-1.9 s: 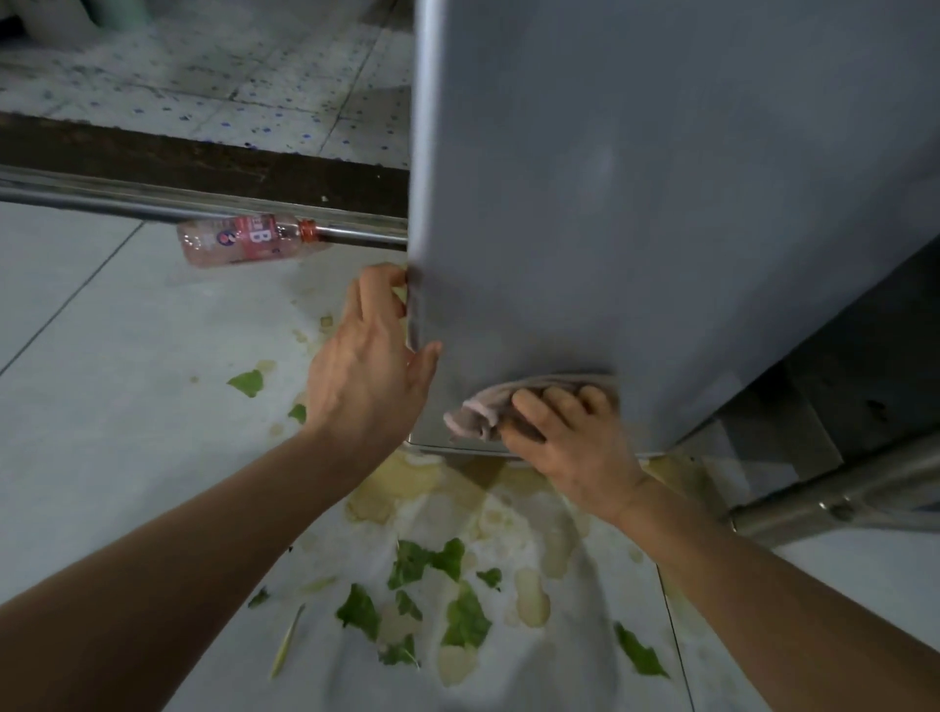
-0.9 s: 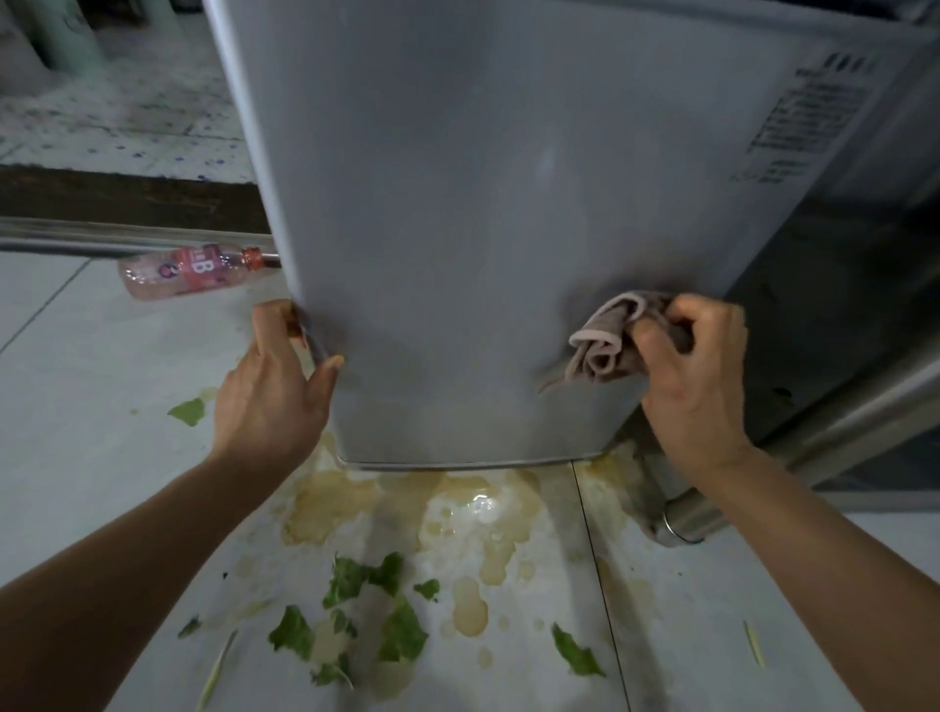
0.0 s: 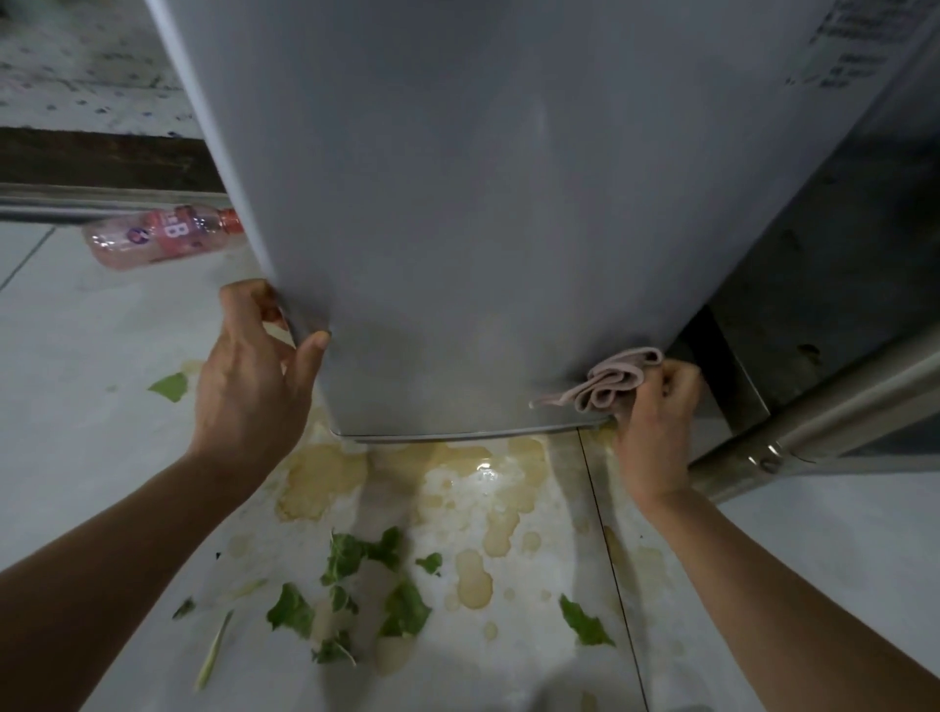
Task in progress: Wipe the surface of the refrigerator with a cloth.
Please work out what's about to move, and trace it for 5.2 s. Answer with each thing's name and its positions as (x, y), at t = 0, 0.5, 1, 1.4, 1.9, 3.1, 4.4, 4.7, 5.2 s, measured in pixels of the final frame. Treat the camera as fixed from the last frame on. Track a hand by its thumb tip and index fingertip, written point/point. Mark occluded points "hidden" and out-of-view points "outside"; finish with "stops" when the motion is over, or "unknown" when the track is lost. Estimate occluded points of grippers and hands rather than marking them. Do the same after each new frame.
brown cleaning cloth: (613, 382) (469, 386) (558, 373) (348, 402) (340, 360) (394, 424) (604, 415) (563, 430) (580, 428)
left hand: (323, 329)/(277, 304) (287, 354)/(291, 313) (260, 378)/(266, 323) (218, 385)/(226, 328) (194, 396)/(198, 341) (323, 378)/(304, 369) stops
right hand: (629, 399)/(636, 365) (468, 427)/(490, 396) (547, 407)/(590, 372) (359, 424)/(379, 389) (327, 375)/(285, 348) (390, 462)/(356, 429) (614, 426)/(629, 400) (597, 408)/(573, 399) (606, 415)/(615, 407)

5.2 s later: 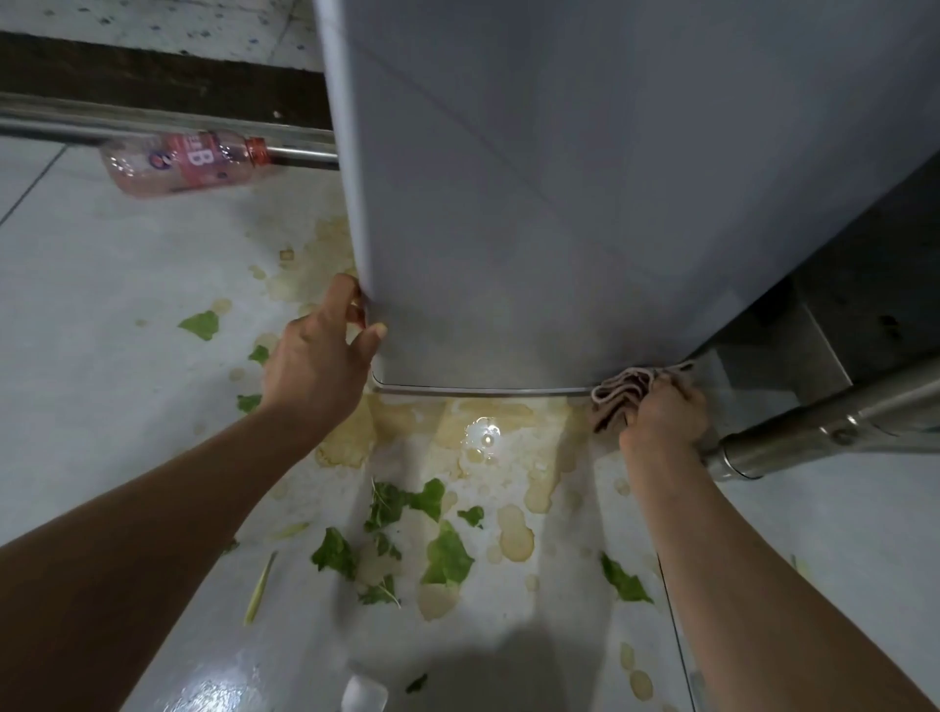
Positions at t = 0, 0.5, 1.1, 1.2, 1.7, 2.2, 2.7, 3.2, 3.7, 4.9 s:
brown cleaning cloth: (629, 391) (615, 388) (470, 395) (440, 392) (290, 354) (280, 376) hidden hidden hidden hidden
left hand: (378, 322)/(363, 310) (381, 321)/(364, 308) (366, 325)/(364, 311) (343, 334)/(370, 310) (252, 349)/(285, 319) (28, 368)/(59, 288) unknown
right hand: (658, 379)/(668, 372) (640, 390)/(625, 375) (485, 399)/(501, 384) (457, 396)/(473, 382) (285, 362)/(297, 345) (309, 382)/(279, 346) unknown

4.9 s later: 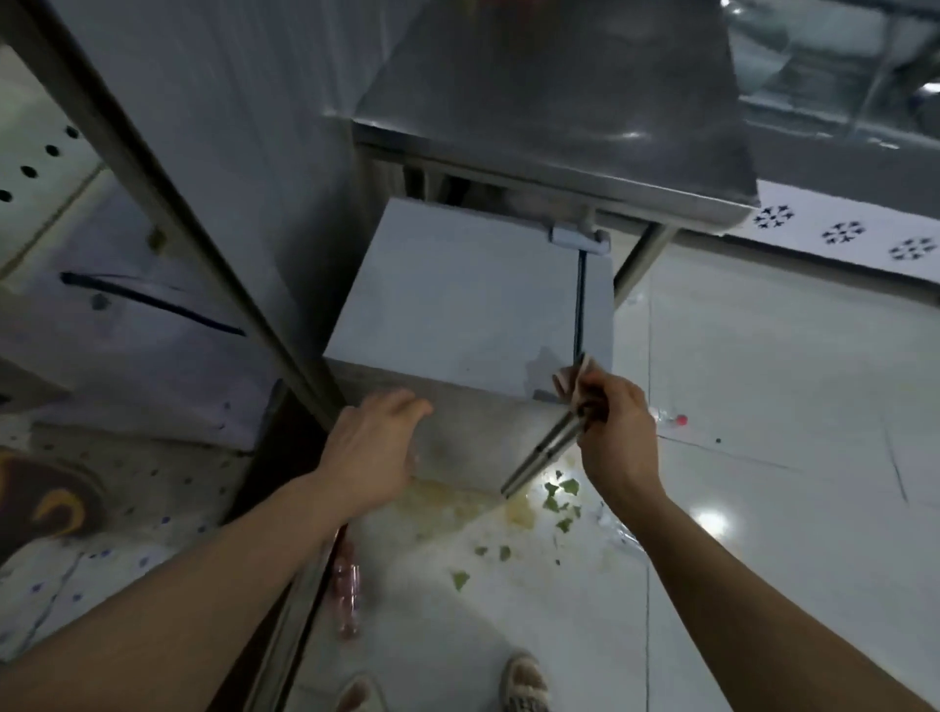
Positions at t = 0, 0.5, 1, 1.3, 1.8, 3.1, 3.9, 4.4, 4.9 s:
brown cleaning cloth: (583, 392) (581, 406) (577, 412) (558, 432) (511, 411) (401, 403) (381, 409) (436, 418) (482, 422)
left hand: (417, 448)/(432, 398) (437, 419)/(453, 371) (443, 388)/(448, 369) (441, 386)/(445, 371) (388, 381)/(384, 352) (320, 379)/(315, 356) (318, 420)/(312, 400) (375, 408)/(340, 380) (383, 408)/(340, 382)
right hand: (605, 427)/(586, 376) (558, 430)/(549, 399) (541, 414)/(542, 403) (531, 433)/(526, 423) (478, 412)/(490, 389) (398, 421)/(367, 407) (378, 436)/(359, 416) (424, 430)/(404, 418) (464, 425)/(460, 410)

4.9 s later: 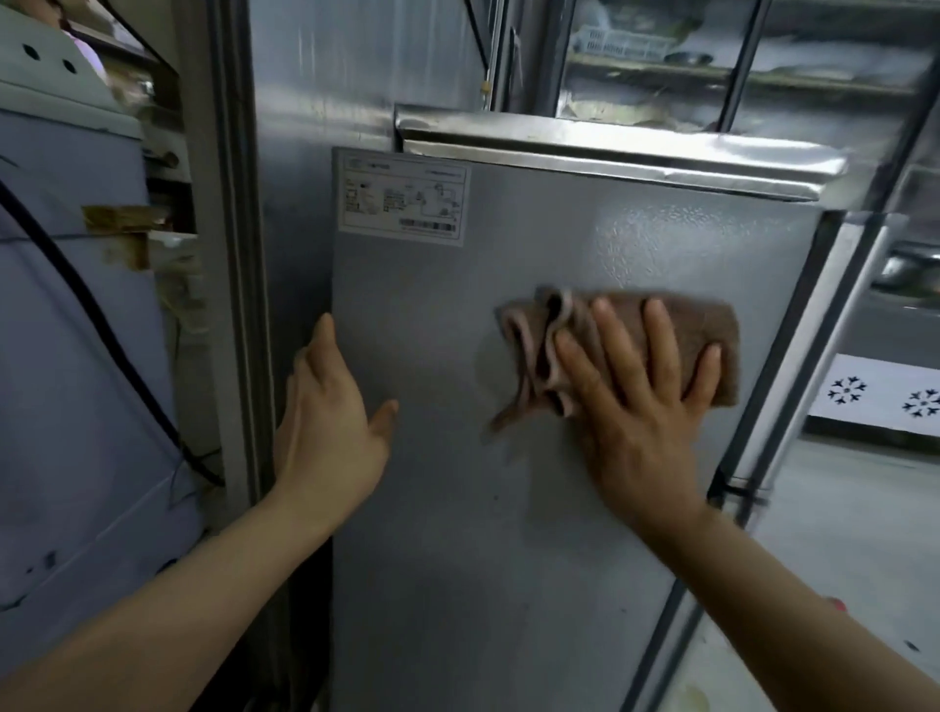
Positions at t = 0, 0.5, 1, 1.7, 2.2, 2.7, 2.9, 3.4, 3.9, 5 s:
brown cleaning cloth: (617, 352) (735, 302) (647, 558) (557, 567) (480, 562) (415, 528) (396, 526) (374, 565) (467, 494) (590, 638)
left hand: (396, 395)/(328, 305) (444, 458)/(444, 354) (445, 456)/(458, 370) (379, 522)/(403, 443) (332, 538)/(357, 453) (279, 550)/(296, 476) (273, 572)/(289, 492) (229, 605)/(258, 538) (321, 619)/(347, 534) (399, 623)/(441, 543)
right hand: (572, 391)/(571, 327) (715, 336)/(718, 261) (644, 600)/(603, 551) (577, 597)/(512, 559) (500, 598)/(434, 563) (418, 558)/(363, 527) (413, 548)/(351, 516) (362, 600)/(319, 570) (457, 514)/(415, 487) (629, 663)/(559, 641)

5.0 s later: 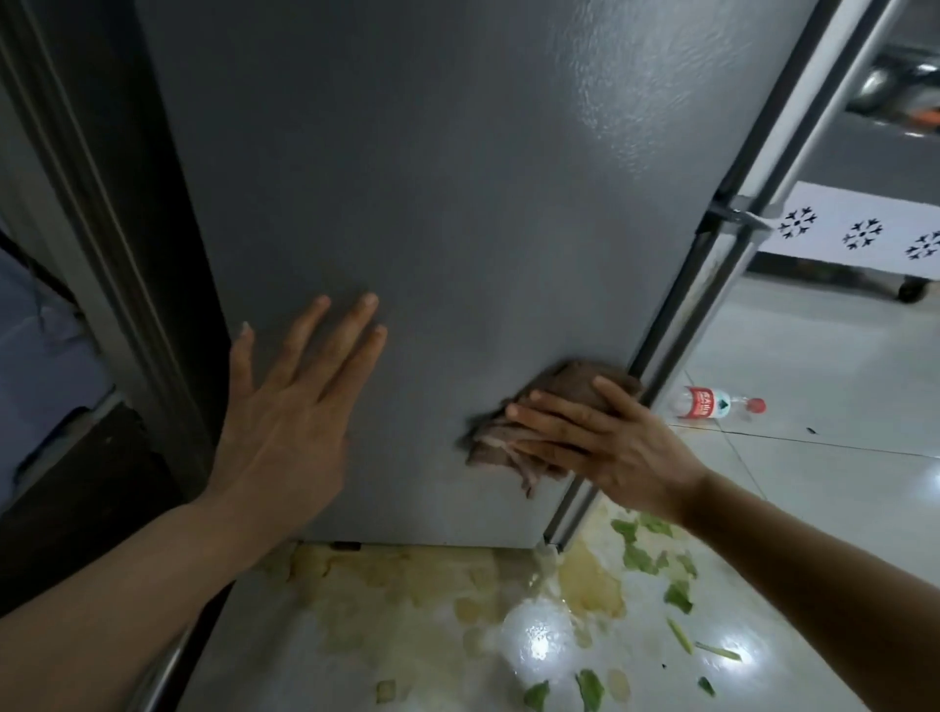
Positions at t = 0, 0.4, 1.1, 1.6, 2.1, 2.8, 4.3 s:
brown cleaning cloth: (546, 418) (623, 335) (563, 413) (489, 459) (407, 491) (342, 457) (403, 516)
left hand: (329, 414)/(370, 322) (393, 406)/(447, 338) (338, 460)/(396, 389) (299, 464)/(342, 383) (255, 469)/(300, 391) (157, 519)/(196, 420) (265, 551)/(323, 459)
right hand: (584, 438)/(513, 423) (602, 359)/(591, 320) (577, 427)/(530, 399) (518, 469)/(455, 456) (440, 508)/(373, 503) (363, 476)/(307, 458) (421, 535)/(373, 528)

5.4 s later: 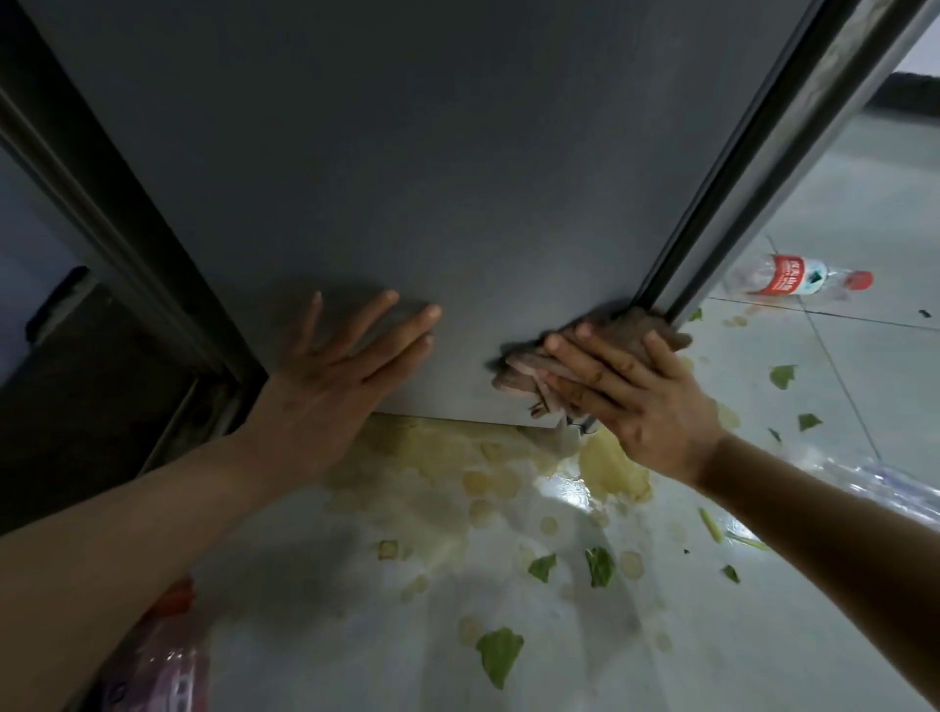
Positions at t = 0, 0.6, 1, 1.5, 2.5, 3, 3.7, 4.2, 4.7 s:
brown cleaning cloth: (587, 363) (577, 395) (561, 428) (454, 442) (319, 474) (297, 430) (393, 424) (528, 432) (537, 434)
left hand: (359, 364)/(420, 326) (364, 372)/(413, 339) (335, 411)/(371, 370) (401, 396)/(413, 375) (269, 468)/(267, 436) (275, 341)/(244, 298) (278, 335)/(249, 311) (294, 361)/(258, 359) (481, 382)/(522, 353)
right hand: (602, 383)/(550, 356) (595, 419)/(549, 397) (574, 457)/(553, 443) (497, 448)/(480, 414) (336, 467)/(364, 455) (298, 409)/(311, 409) (414, 421)/(416, 416) (569, 435)/(559, 435) (570, 429)/(569, 432)

